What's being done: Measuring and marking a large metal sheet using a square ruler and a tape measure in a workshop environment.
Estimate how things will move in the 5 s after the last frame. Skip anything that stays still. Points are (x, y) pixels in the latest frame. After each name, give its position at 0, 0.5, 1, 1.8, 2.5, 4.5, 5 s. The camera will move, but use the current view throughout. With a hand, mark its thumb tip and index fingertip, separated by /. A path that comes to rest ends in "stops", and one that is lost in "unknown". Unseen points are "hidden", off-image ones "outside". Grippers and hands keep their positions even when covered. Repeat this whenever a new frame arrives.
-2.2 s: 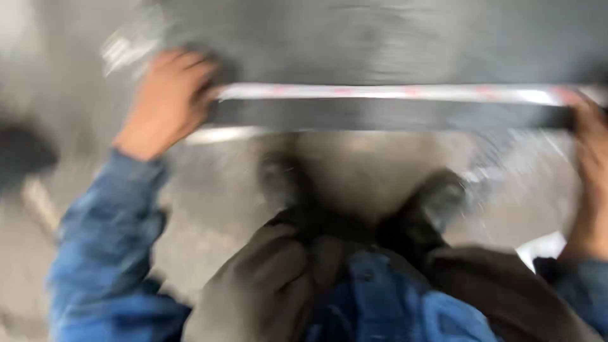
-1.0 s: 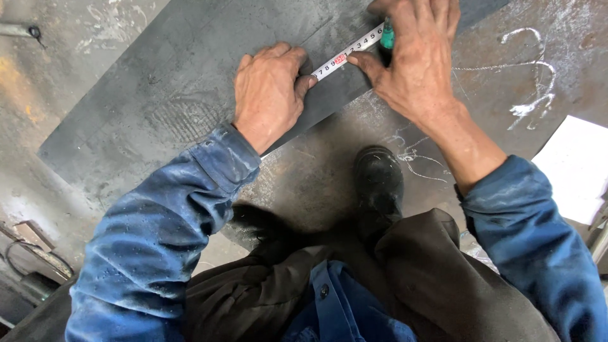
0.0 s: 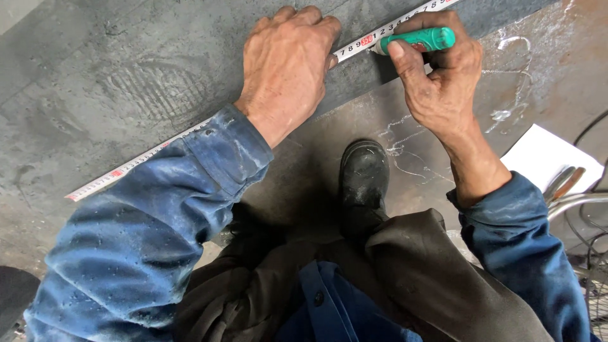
white tape measure: (363, 43) (363, 41) (362, 42) (363, 42) (371, 41) outside outside
green marker pen: (414, 42) (413, 42) (412, 44) (410, 45) (464, 30) hidden hidden
left hand: (332, 60)/(331, 38) (333, 61)/(330, 37) (332, 61)/(329, 38) (332, 61)/(329, 38) (333, 61)/(334, 36) (353, 55)/(337, 43) (359, 49)/(346, 40)
right hand: (394, 45)/(407, 38) (393, 46)/(405, 38) (393, 46)/(405, 39) (390, 46)/(403, 39) (446, 11)/(457, 3) unknown

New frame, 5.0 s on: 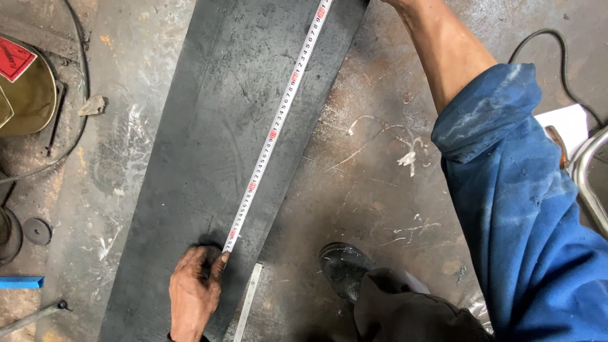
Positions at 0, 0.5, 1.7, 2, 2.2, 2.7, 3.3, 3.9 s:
white tape measure: (274, 134) (272, 136) (309, 132) (298, 131) (293, 140) (287, 145) (286, 143) (294, 137)

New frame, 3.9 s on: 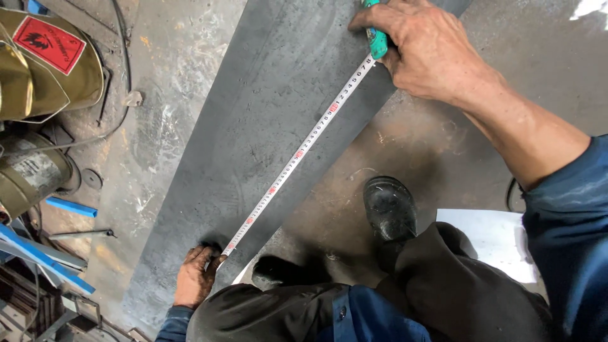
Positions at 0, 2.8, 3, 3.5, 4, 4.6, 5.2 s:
white tape measure: (300, 153) (365, 217) stops
green marker pen: (376, 38) (250, 174) (222, 205) (237, 213) (267, 174) (258, 224) (246, 307)
steel L-shaped square ruler: (241, 276) (241, 276) (190, 328) (228, 313) outside outside (176, 293)
left hand: (223, 258)/(216, 253) (232, 309)/(220, 304) (233, 305)/(224, 302) (246, 314)/(234, 308) outside outside (110, 305)/(123, 296)
right hand: (390, 50)/(360, 26) (255, 185)/(258, 175) (221, 210)/(225, 201) (235, 220)/(234, 204) (262, 184)/(265, 173) (249, 234)/(253, 220) (236, 329)/(240, 298)

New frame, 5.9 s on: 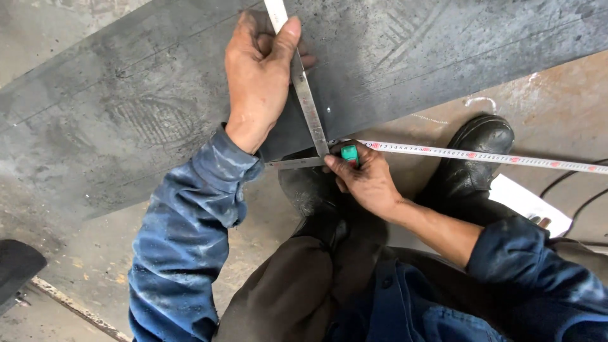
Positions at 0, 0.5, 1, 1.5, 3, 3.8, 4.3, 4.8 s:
green marker pen: (350, 154) (358, 149) (361, 148) (361, 150) (361, 150) (361, 149) (362, 148) (488, 113)
steel L-shaped square ruler: (304, 93) (314, 84) (316, 83) (312, 74) (311, 69) (312, 66) (310, 59) (410, 15)
left hand: (288, 23)/(279, 30) (316, 134)/(280, 49) (313, 171)/(321, 127) (305, 166)/(326, 123) (310, 166)/(328, 121) (310, 166)/(329, 121) (310, 166)/(329, 121) (407, 170)/(438, 116)
right hand: (328, 160)/(333, 160) (339, 153)/(338, 151) (339, 150)/(338, 152) (340, 145)/(340, 156) (340, 143)/(339, 153) (340, 142)/(339, 154) (341, 141)/(340, 153) (454, 126)/(447, 125)

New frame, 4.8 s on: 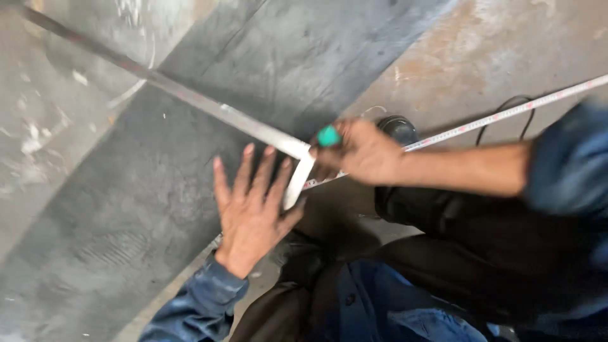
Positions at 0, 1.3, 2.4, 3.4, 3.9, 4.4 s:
green marker pen: (329, 137) (490, 2) (469, 21) stops
steel L-shaped square ruler: (223, 112) outside outside outside outside outside
left hand: (299, 201)/(287, 158) outside outside outside outside outside
right hand: (311, 156)/(309, 157) outside (455, 10)/(452, 18) stops

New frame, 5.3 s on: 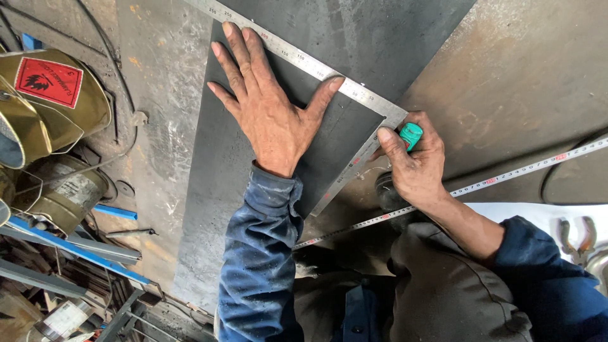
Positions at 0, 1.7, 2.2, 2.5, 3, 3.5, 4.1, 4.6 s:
green marker pen: (409, 137) (405, 146) (405, 146) (410, 140) (429, 163) (451, 169) (567, 134) (552, 175)
steel L-shaped square ruler: (321, 71) (375, 147) (376, 145) (371, 96) (347, 95) outside (305, 96) (337, 83)
right hand: (383, 133)/(388, 127) (386, 137)/(395, 130) (387, 137)/(394, 129) (390, 131)/(403, 133) (396, 157)/(405, 143) (403, 169)/(416, 157) (535, 133)/(537, 137) (513, 187)/(506, 175)

